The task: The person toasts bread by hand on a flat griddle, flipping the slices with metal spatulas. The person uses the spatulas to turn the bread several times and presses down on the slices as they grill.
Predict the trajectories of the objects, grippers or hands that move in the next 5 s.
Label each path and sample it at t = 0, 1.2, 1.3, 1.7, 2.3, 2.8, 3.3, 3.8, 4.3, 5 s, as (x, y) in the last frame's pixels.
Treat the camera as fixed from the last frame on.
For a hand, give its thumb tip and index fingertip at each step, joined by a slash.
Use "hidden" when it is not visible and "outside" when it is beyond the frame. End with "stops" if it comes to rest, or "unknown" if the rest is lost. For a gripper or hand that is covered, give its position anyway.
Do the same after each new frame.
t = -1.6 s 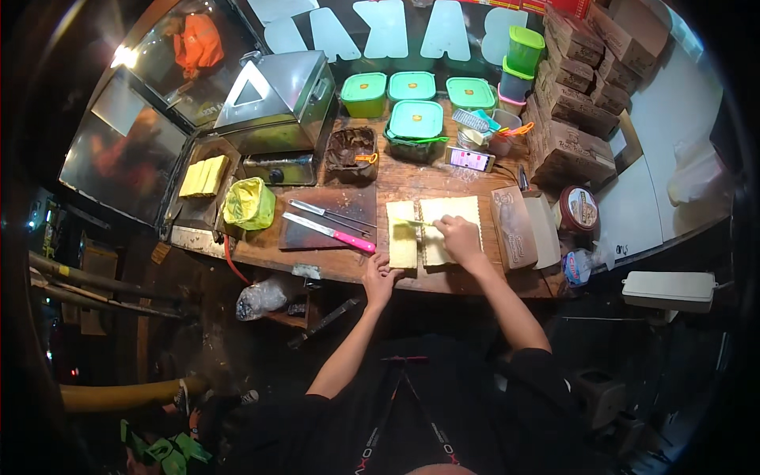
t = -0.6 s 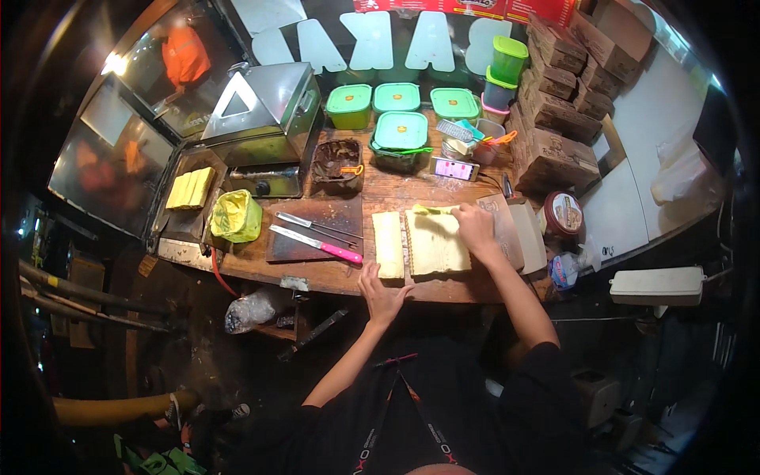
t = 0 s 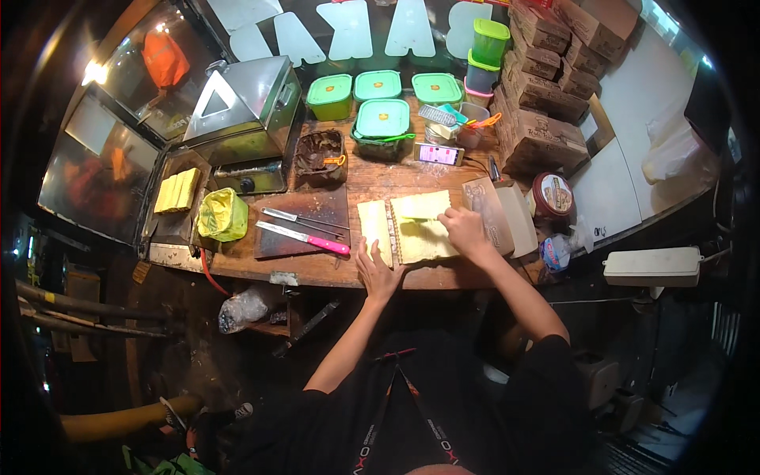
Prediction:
green plastic butter spreader: (424, 220) (451, 193) (452, 202) (463, 217) (459, 211) (467, 265) (239, 212) (216, 229) stops
triangular metal scraper spatula: hidden hidden hidden hidden hidden hidden hidden (191, 237) (191, 237) (198, 251)
left hand: (402, 264)/(375, 240) (407, 264)/(378, 241) (407, 266)/(378, 243) (387, 296)/(350, 278) (345, 328)/(329, 317) (321, 408)/(317, 410) (317, 425)/(318, 425) (343, 449)/(346, 449) (249, 420)/(252, 421) (165, 299)/(164, 297)
right hand: (446, 231)/(446, 229) (469, 193)/(470, 194) (470, 197)/(466, 198) (486, 223)/(479, 220) (477, 215)/(476, 216) (492, 261)/(486, 257) (238, 216)/(240, 206) (168, 270)/(165, 258) (204, 290)/(213, 293) (210, 270)/(209, 255)

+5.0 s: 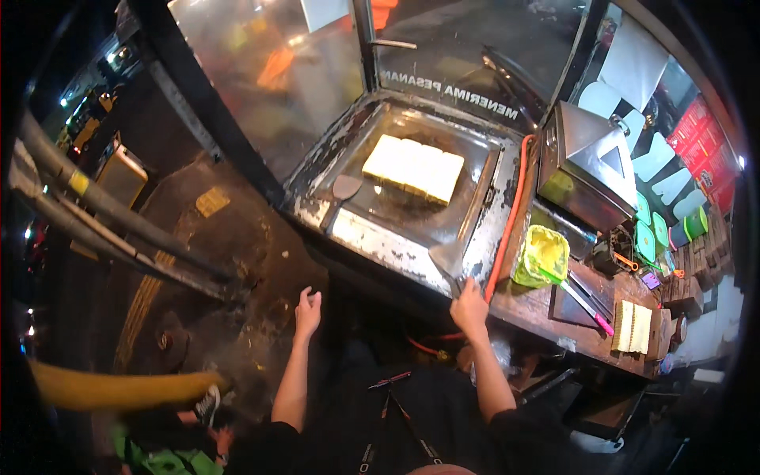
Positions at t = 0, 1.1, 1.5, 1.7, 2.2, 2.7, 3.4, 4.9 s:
rounded metal spatula with black handle: (340, 197) (339, 155) (347, 170) (337, 159) (342, 167) (344, 190) (364, 162) (366, 166)
triangular metal scraper spatula: (449, 266) (466, 226) (463, 223) (435, 203) (454, 204) (432, 226) (419, 228) (417, 211)
buttered split bread loaf: (391, 162) (391, 162) (391, 162) (367, 159) (386, 165) (394, 180) (386, 188) (395, 185)
buttered split bread loaf: (436, 175) (436, 175) (436, 175) (408, 178) (432, 178) (442, 177) (451, 157) (451, 157)
left hand: (321, 294)/(313, 287) (347, 172)/(346, 162) (340, 192)/(338, 189) (330, 183)/(327, 176) (334, 192)/(332, 190) (327, 214)/(327, 213) (344, 178)/(344, 175) (347, 184)/(348, 180)
right hand: (462, 298)/(470, 281) (458, 238)/(461, 242) (452, 232)/(457, 236) (443, 227)/(445, 231) (450, 226)/(451, 229) (443, 243)/(452, 245) (423, 252)/(432, 242) (417, 227)/(427, 216)

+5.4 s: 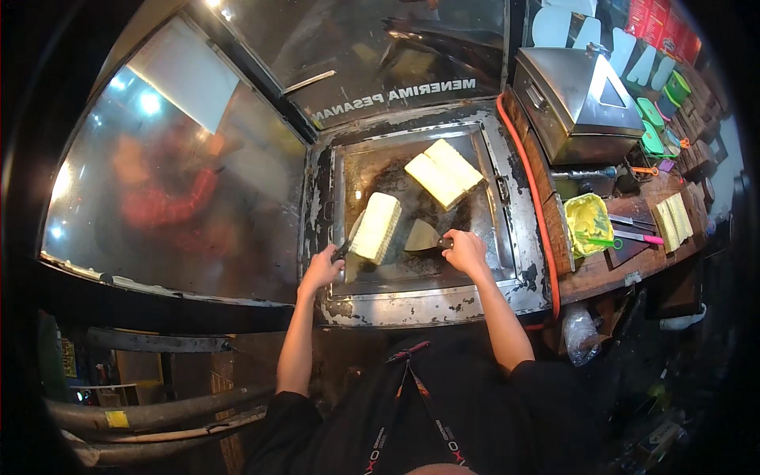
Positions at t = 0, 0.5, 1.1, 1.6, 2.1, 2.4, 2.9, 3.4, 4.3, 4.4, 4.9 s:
rounded metal spatula with black handle: (351, 236) (353, 227) (396, 179) (410, 197) (395, 199) (403, 209) (389, 208) (372, 223) (359, 269) (359, 269) (333, 293)
triangular metal scraper spatula: (427, 239) (414, 197) (481, 218) (478, 215) (473, 202) (459, 201) (456, 190) (438, 203) (369, 197) (366, 194) (374, 244)
buttered split bread loaf: (376, 227) (382, 204) (382, 204) (382, 204) (382, 204) (382, 204) (382, 204) (385, 203) stops
buttered split bread loaf: (444, 172) (444, 172) (426, 186) (449, 196) (420, 194) (431, 197) (424, 194) stops
left hand: (343, 263)/(339, 253) (356, 250)/(351, 244) (392, 200)/(387, 190) (397, 216)/(395, 208) (389, 220)/(385, 214) (399, 229)/(394, 224) (388, 236)/(382, 232) (377, 243)/(367, 234) (367, 292)/(365, 291) (366, 293)/(363, 292) (344, 321)/(341, 322)
right hand: (444, 252)/(445, 236) (437, 206)/(434, 195) (502, 232)/(502, 218) (487, 232)/(489, 215) (488, 220)/(490, 205) (481, 215)/(476, 201) (475, 209)/(472, 194) (459, 224)/(452, 209) (391, 202)/(395, 190) (370, 187)/(374, 179) (375, 238)/(382, 233)

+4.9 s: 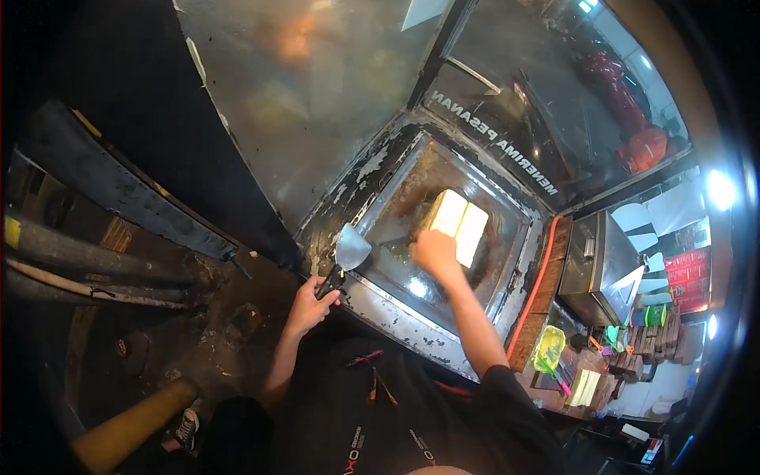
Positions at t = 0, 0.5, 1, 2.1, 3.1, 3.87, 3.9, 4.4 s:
rounded metal spatula with black handle: (346, 258) (335, 256) (360, 246) (445, 282) (473, 268) (404, 217) (408, 216) (414, 225)
triangular metal scraper spatula: (410, 243) (395, 259) (428, 270) (505, 272) (491, 327) (485, 269) (484, 267) (468, 285)
left hand: (338, 291)/(331, 287) (328, 291)/(321, 289) (340, 277)/(333, 272) (419, 307)/(417, 300) (444, 293)/(443, 285) (382, 232)/(378, 224) (387, 233)/(383, 225) (388, 237)/(386, 228)
right hand: (416, 241)/(423, 241) (400, 276)/(407, 273) (449, 278)/(444, 271) (497, 287)/(503, 284) (480, 346)/(483, 341) (481, 278)/(485, 274) (480, 281)/(483, 277) (459, 294)/(460, 293)

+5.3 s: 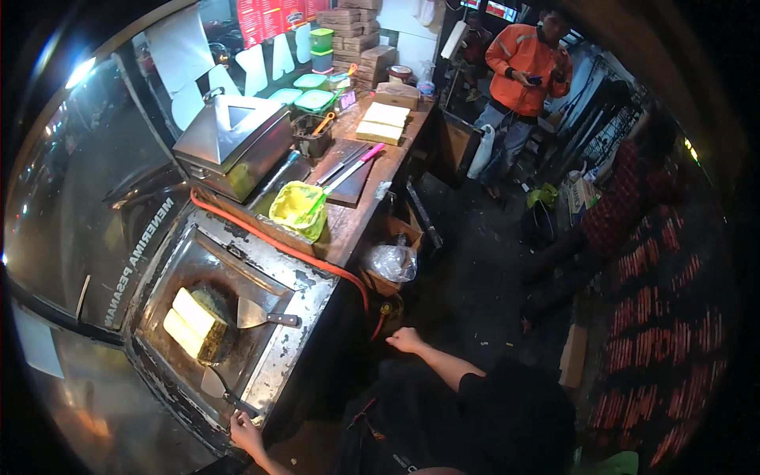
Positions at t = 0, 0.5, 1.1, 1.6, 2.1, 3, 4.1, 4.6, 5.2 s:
left hand: (243, 413)/(239, 413) (351, 408)/(350, 407) (382, 408)/(372, 409) (405, 390)/(390, 387) (388, 414)/(380, 417) (371, 401)/(370, 403) (355, 347)/(367, 343) (398, 319)/(398, 309) (368, 352)/(389, 338)
right hand: (387, 341)/(393, 342) (442, 330)/(447, 340) (442, 349)/(446, 355) (452, 343)/(453, 344) (449, 331)/(457, 333) (445, 335)/(452, 335) (393, 340)/(372, 345) (391, 305)/(380, 320) (398, 351)/(378, 342)

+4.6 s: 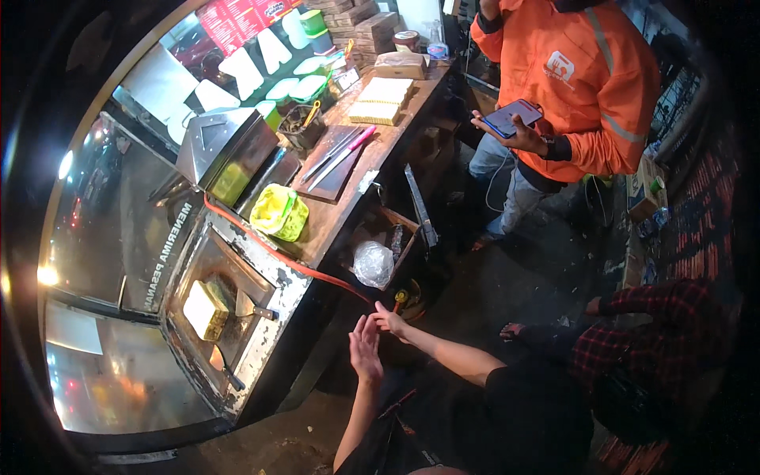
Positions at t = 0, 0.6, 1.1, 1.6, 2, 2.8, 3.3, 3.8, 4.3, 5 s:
rounded metal spatula with black handle: (222, 365) (222, 365) (222, 365) (222, 365) (224, 367) (228, 361) (232, 374) (225, 381) (226, 374) (236, 366)
triangular metal scraper spatula: (251, 308) (251, 308) (251, 308) (251, 308) (251, 307) (221, 370) (243, 307) (217, 284) (244, 303) (251, 303)
left hand: (352, 331)/(367, 315) (346, 349)/(368, 339) (373, 356)/(368, 348) (315, 376)/(318, 374) (247, 380)/(235, 382) (250, 380)/(241, 378) (251, 388)/(247, 388) (240, 395)/(240, 397) (239, 386)/(240, 389) (252, 380)/(251, 382)
right hand: (375, 306)/(371, 316) (359, 358)/(347, 344) (363, 338)/(353, 364) (321, 336)/(319, 327) (280, 321)/(269, 303) (230, 367)/(227, 358) (258, 314)/(254, 307) (212, 279)/(215, 279) (253, 306)/(254, 306) (267, 311)/(266, 303)

